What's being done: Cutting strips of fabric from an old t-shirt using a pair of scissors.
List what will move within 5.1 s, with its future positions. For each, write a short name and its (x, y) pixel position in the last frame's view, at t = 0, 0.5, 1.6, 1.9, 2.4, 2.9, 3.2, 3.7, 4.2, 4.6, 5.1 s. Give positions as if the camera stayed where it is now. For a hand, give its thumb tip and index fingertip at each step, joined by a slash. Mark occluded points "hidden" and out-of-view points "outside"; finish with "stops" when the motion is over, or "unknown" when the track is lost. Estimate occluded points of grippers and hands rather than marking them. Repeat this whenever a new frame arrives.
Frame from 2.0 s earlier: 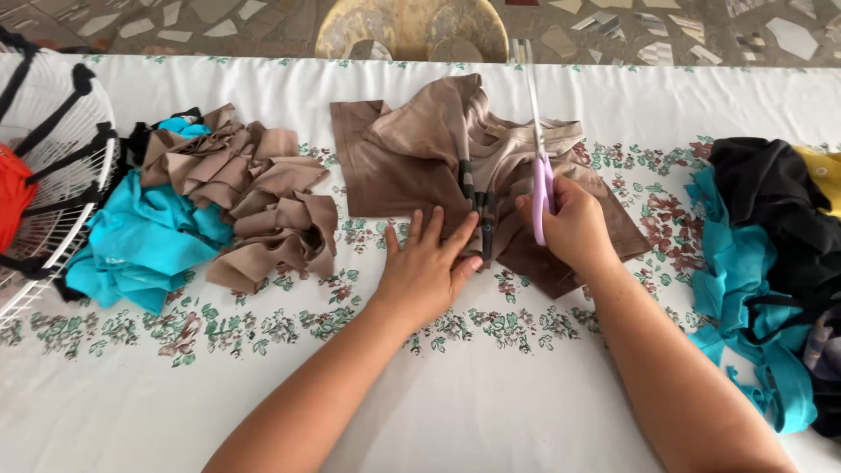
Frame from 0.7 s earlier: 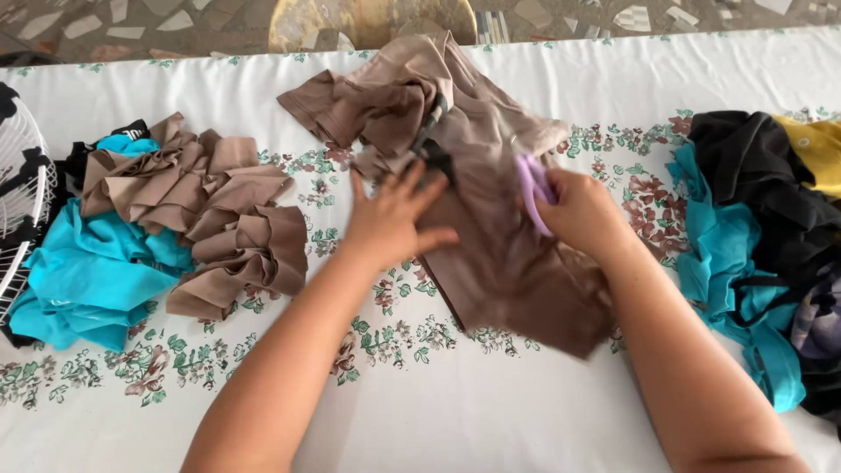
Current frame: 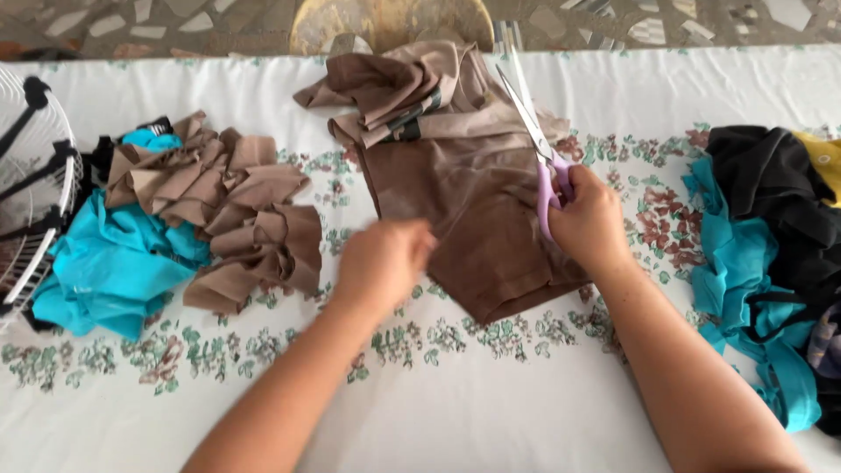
purple-handled scissors: (547, 156) (483, 201) (521, 167) (528, 163) (481, 205) (438, 265) (476, 255) (533, 318) (541, 342) (518, 338) (519, 349)
brown printed t-shirt: (467, 177) (474, 241) (482, 215) (490, 204) (470, 151) (464, 166) (457, 174) (453, 181) (456, 188) (461, 190) (459, 179)
left hand: (426, 246)/(426, 245) (488, 413)/(498, 418) (430, 244)/(389, 206) (490, 259)/(472, 206) (421, 172)/(418, 173) (421, 285)/(424, 291) (454, 305)/(446, 285) (449, 312)/(444, 307) (439, 304)/(433, 306) (443, 303)/(435, 298) (456, 307)/(440, 285)
right hand: (543, 201)/(555, 192) (489, 232)/(505, 233) (543, 216)/(553, 201) (535, 214)/(554, 209) (481, 254)/(508, 242) (459, 312)/(470, 286) (483, 313)/(507, 294) (563, 369)/(588, 364) (562, 385)/(583, 403) (543, 372)/(560, 402) (545, 379)/(549, 420)

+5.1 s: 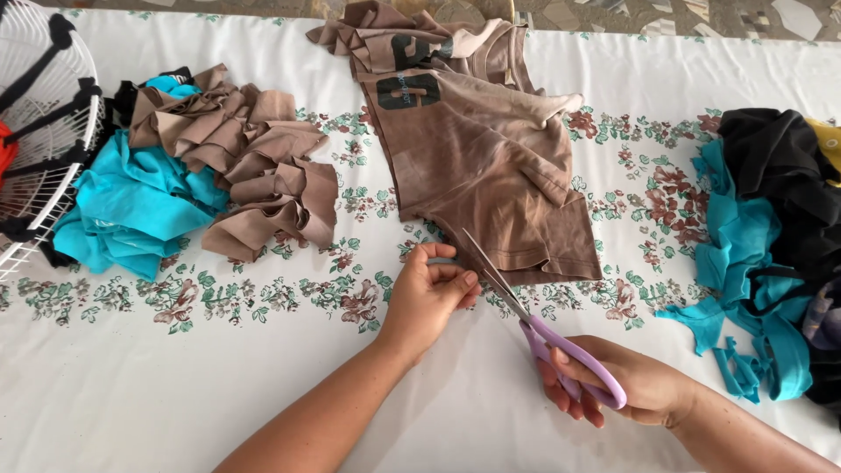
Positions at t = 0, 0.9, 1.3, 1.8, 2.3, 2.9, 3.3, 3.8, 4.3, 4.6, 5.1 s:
purple-handled scissors: (528, 321) (530, 322) (536, 322) (533, 319) (509, 293) (517, 293) (506, 277) (503, 268) (506, 260) (504, 264) (507, 277)
brown printed t-shirt: (480, 151) (478, 149) (479, 151) (476, 149) (473, 153) (470, 159) stops
left hand: (469, 277)/(453, 256) (473, 287)/(450, 242) (478, 290)/(443, 234) (473, 287)/(438, 233) (476, 294)/(449, 242) (458, 271)/(426, 233) (461, 273)/(439, 232) (461, 272)/(446, 250) (461, 272)/(419, 230) (456, 265)/(450, 252) (432, 250)/(398, 201)
right hand: (555, 349)/(555, 390) (563, 340)/(567, 389) (569, 339)/(572, 392) (568, 337)/(566, 388) (538, 319)/(559, 360) (546, 318)/(569, 347) (540, 298)/(553, 330) (539, 289)/(545, 311) (544, 277)/(553, 303) (543, 283)/(557, 307) (531, 311)/(548, 323)

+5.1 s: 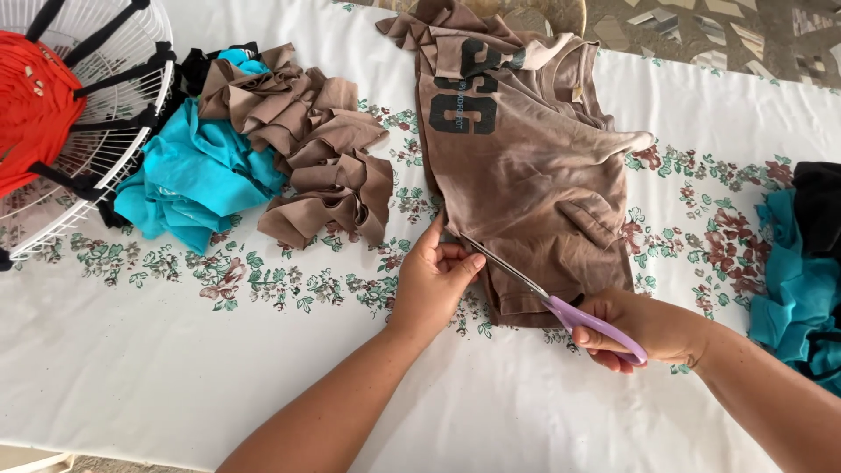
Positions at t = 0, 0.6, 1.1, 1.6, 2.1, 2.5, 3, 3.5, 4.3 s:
purple-handled scissors: (547, 300) (540, 286) (544, 287) (550, 287) (544, 290) (540, 286) (531, 277) (524, 271) (523, 286)
left hand: (480, 263)/(450, 208) (479, 262)/(464, 226) (479, 261)/(449, 206) (461, 228)/(447, 187) (469, 237)/(450, 218) (455, 228)/(447, 217) (456, 233)/(424, 215) (461, 245)/(430, 217) (467, 261)/(434, 223)
right hand: (568, 339)/(584, 352) (567, 318)/(579, 336) (568, 331)/(562, 342) (571, 322)/(577, 346) (574, 348)/(579, 346) (571, 339)/(579, 341) (558, 331)/(556, 332) (550, 313)/(568, 318) (541, 323)/(571, 340)

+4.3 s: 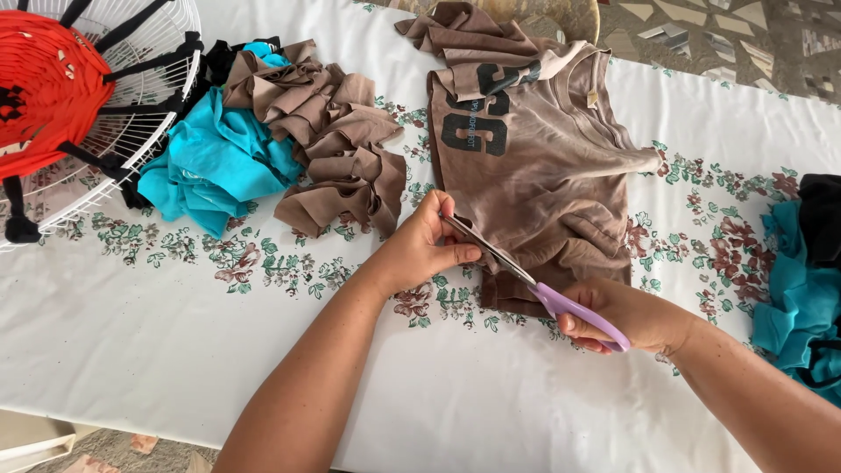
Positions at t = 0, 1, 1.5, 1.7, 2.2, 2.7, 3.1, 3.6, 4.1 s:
purple-handled scissors: (534, 285) (536, 281) (529, 285) (552, 252) (540, 250) (502, 214) (533, 209) (624, 209) (625, 270)
brown printed t-shirt: (534, 171) (536, 173) (534, 172) (536, 176) (536, 181) (539, 176) (539, 177) (540, 177) (556, 174)
left hand: (479, 257)/(449, 219) (486, 269)/(455, 228) (485, 268)/(454, 227) (486, 278)/(463, 260) (452, 264)/(444, 234) (472, 238)/(452, 227) (436, 252)/(456, 238) (466, 160)/(522, 197) (517, 142)/(544, 150)
right hand: (551, 322)/(579, 340) (566, 311)/(565, 338) (548, 323)/(574, 343) (557, 300)/(560, 313) (550, 300)/(562, 285) (487, 258)/(503, 249) (523, 262)/(541, 244) (568, 253)/(575, 239) (635, 326)/(592, 335)

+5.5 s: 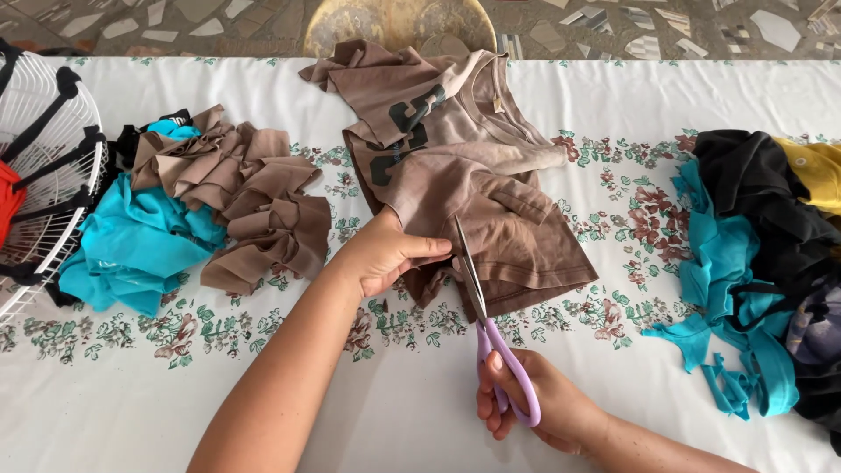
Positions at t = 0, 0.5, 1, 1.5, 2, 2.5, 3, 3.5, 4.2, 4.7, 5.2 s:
purple-handled scissors: (482, 319) (485, 323) (482, 311) (487, 324) (479, 305) (485, 309) (485, 301) (493, 301) (496, 310) (490, 301) (475, 281)
brown printed t-shirt: (464, 184) (454, 180) (450, 178) (449, 176) (451, 177) (453, 176) (452, 176) (455, 178) (453, 180) (439, 182) (409, 177)
left hand: (440, 245)/(431, 233) (428, 256)/(430, 210) (426, 267)/(417, 197) (419, 260)/(416, 199) (437, 275)/(430, 212) (443, 278)/(428, 206) (449, 285)/(430, 207) (374, 210)/(404, 178) (358, 131)/(440, 134) (386, 152)/(438, 156) (365, 152)/(421, 154)
right hand: (489, 353)/(489, 389) (496, 355)/(509, 400) (503, 330)/(502, 379) (506, 349)/(507, 396) (492, 335)/(486, 372) (495, 343)/(513, 386) (507, 326)/(502, 366) (501, 337)/(507, 376) (501, 354)/(513, 380) (499, 355)/(490, 366) (472, 322)/(485, 347)

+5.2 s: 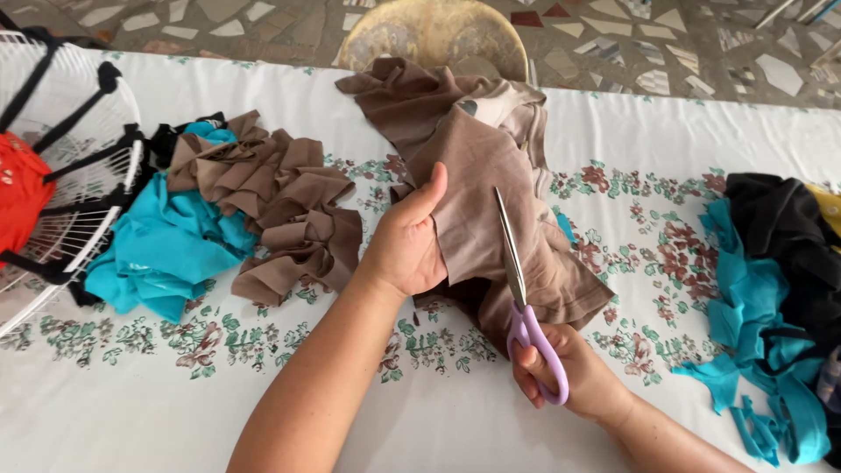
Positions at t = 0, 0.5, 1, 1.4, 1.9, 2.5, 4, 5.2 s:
left hand: (442, 172)/(499, 178) (478, 237)/(492, 232) (489, 233)/(487, 209) (502, 256)/(501, 204) (483, 243)/(485, 176) (434, 182)/(459, 174) (427, 170)/(485, 160) (419, 173)/(454, 168)
right hand: (520, 347)/(527, 372) (538, 338)/(528, 366) (524, 338)/(530, 367) (525, 333)/(530, 357) (525, 334)/(524, 364) (512, 338)/(519, 362) stops

